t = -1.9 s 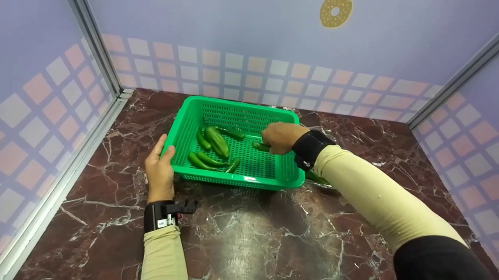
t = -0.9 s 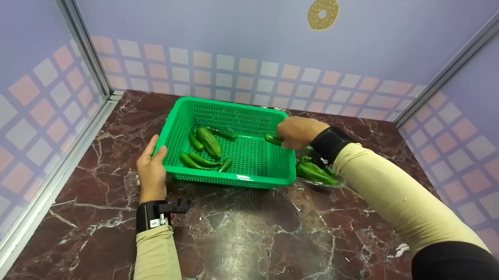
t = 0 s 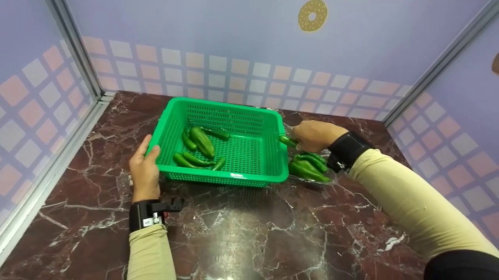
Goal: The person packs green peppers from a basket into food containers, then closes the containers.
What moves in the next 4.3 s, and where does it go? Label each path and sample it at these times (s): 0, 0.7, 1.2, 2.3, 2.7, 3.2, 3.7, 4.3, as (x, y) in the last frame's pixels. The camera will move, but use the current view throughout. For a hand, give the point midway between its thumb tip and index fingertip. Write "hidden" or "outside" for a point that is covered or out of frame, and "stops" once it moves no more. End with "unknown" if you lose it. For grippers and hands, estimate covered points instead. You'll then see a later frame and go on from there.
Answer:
short dark green pepper: (288, 142) (305, 148) (308, 151) stops
right hand: (297, 145) (315, 149) (320, 156) (306, 173) (307, 173) (308, 173) (307, 171) (306, 169)

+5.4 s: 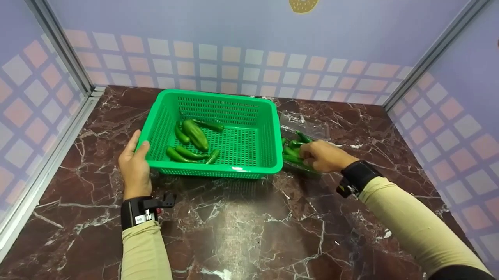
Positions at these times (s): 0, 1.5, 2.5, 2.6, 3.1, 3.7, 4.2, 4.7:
large thick green pepper: (195, 135) (195, 135) (195, 135) (195, 135) (186, 132) (187, 133) (189, 133) (196, 123)
right hand: (305, 159) (304, 157) (201, 121) (194, 121) (192, 139) (193, 138) (195, 139) (201, 130)

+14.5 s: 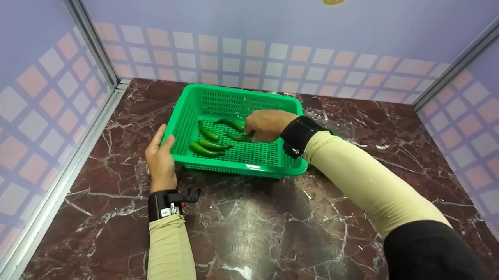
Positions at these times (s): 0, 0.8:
small slender green pepper: (239, 138) (258, 133)
right hand: (253, 137) (272, 133)

